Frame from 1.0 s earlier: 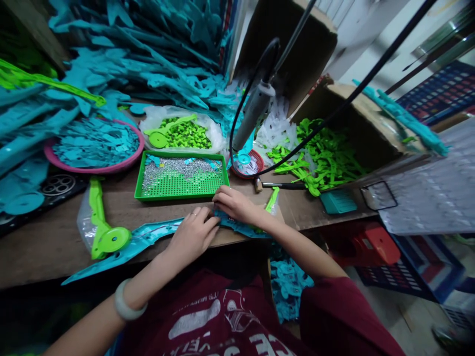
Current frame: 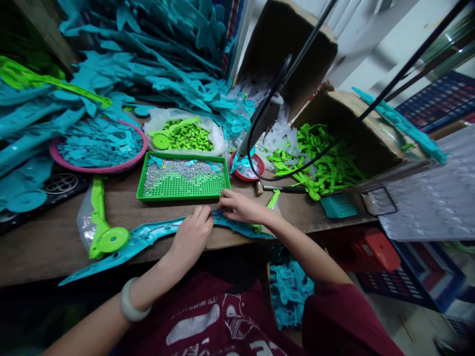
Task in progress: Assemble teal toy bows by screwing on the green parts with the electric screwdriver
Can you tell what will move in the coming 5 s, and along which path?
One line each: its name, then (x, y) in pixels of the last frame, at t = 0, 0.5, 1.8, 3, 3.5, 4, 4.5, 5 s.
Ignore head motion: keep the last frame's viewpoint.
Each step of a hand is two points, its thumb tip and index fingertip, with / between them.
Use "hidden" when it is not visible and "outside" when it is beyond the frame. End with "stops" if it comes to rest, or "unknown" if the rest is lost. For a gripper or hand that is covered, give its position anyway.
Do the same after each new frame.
teal bow body with green limbs: (214, 218) (212, 219) (212, 218) (206, 217) (201, 217) (200, 219) (199, 219) (195, 219)
left hand: (205, 223)/(211, 224) (215, 234)/(214, 223) (213, 235)/(215, 222) (213, 231)/(217, 222) (211, 236)/(214, 224) stops
right hand: (224, 213)/(219, 213) (222, 214)/(218, 212) (222, 221)/(222, 224) (223, 211)/(219, 215) (217, 211)/(215, 214) (218, 215)/(212, 217) (216, 218)/(217, 221) (207, 214)/(209, 217)

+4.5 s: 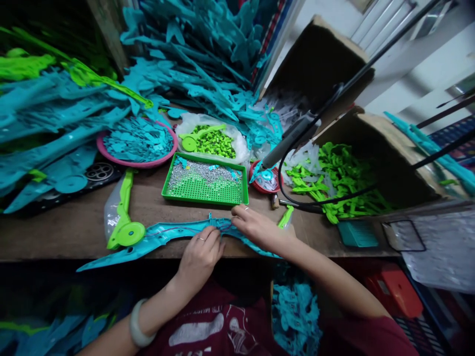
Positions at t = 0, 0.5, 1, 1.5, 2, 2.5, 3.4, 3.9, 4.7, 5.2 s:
teal bow body with green limbs: (215, 224) (211, 223) (210, 223) (211, 224) (211, 223) (211, 223) (212, 226) (220, 224) (226, 226) (228, 226)
left hand: (222, 241)/(223, 237) (223, 243)/(226, 236) (222, 241)/(225, 238) (221, 241)/(225, 234) (221, 241)/(224, 234) (221, 242)/(224, 234) (219, 244)/(222, 238) (222, 235)/(227, 226) stops
right hand: (233, 226)/(233, 229) (223, 220)/(225, 223) (230, 223)/(228, 226) (223, 222)/(224, 226) (223, 221)/(223, 225) (223, 222)/(223, 229) (229, 236)/(222, 233) (247, 223)/(235, 224) (238, 231)/(235, 233) (239, 233)/(233, 232)

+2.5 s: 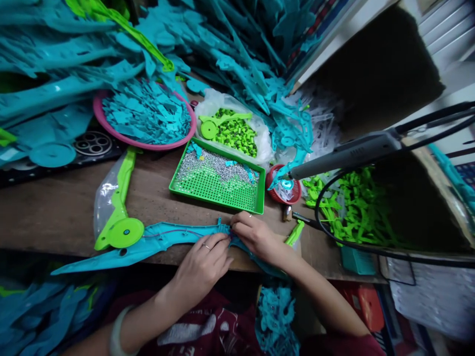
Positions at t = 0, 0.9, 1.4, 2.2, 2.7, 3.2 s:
teal bow body with green limbs: (220, 229) (221, 233) (231, 233) (236, 235) stops
left hand: (229, 254)/(234, 245) (227, 257)/(231, 250) (231, 246)/(237, 235) (235, 244)/(236, 238) (234, 244)/(238, 239) (234, 245)/(234, 244)
right hand: (235, 232)/(233, 238) (239, 248)/(230, 241) (262, 238)/(248, 237) (247, 242)/(244, 244) (249, 246)/(243, 244) (248, 251)/(243, 247)

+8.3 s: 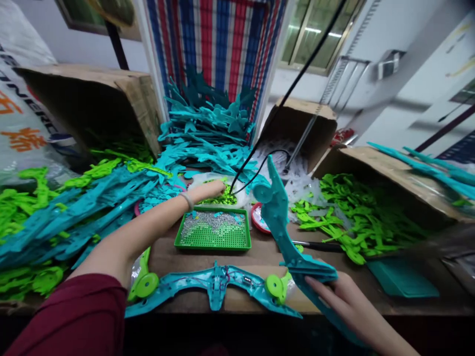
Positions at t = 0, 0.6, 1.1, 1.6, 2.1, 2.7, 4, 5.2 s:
teal bow cover shell: (306, 266) (291, 270) (305, 331) (260, 300) (251, 297) (236, 301) (204, 288) (219, 282)
small green plastic peg: hidden (206, 181) (209, 209) (196, 253) (184, 258) (170, 265) hidden hidden
right hand: (304, 277)/(301, 282) (287, 278)/(287, 287) (304, 332)/(293, 313) (268, 317)/(261, 292) (266, 316)/(254, 295) (255, 321)/(237, 312) (235, 280)/(219, 271) (264, 301)/(263, 274)

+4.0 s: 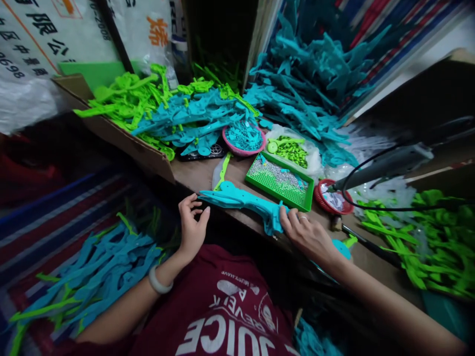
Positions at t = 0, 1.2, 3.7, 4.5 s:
teal bow cover shell: (270, 214) (280, 217) (272, 202) (254, 197)
left hand: (207, 209)/(196, 196) (256, 224)/(275, 211) (208, 215)/(208, 215) (215, 217)/(211, 214)
right hand: (295, 223)/(281, 209) (312, 250)/(316, 233) (272, 210)/(272, 190) (237, 224)/(230, 193)

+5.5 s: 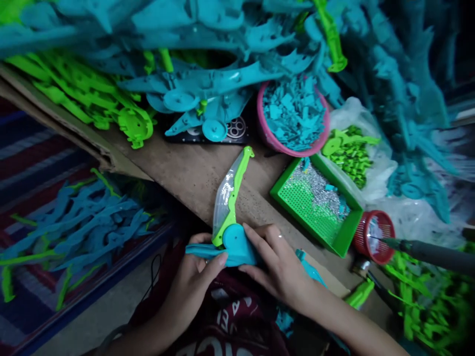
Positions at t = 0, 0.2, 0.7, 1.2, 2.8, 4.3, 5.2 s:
teal bow body with green limbs: (299, 265) (311, 275) (325, 283) (323, 273) (316, 270) (317, 273) (340, 280)
teal bow cover shell: (297, 265) (313, 276) (316, 275) (313, 269) (311, 267) (316, 270) (340, 277)
gray electric screwdriver: (444, 257) (444, 257) outside (462, 246) outside outside outside
left hand: (222, 251)/(216, 237) (235, 295)/(218, 315) (293, 293)/(313, 288) (293, 295)/(310, 289) (294, 296)/(305, 288) (289, 288)/(307, 282) (340, 238)/(352, 225)
right hand: (244, 267)/(242, 225) (245, 269)/(246, 226) (443, 264)/outside (393, 216)/(432, 205) (402, 256)/(433, 249) (367, 355)/(393, 340) outside

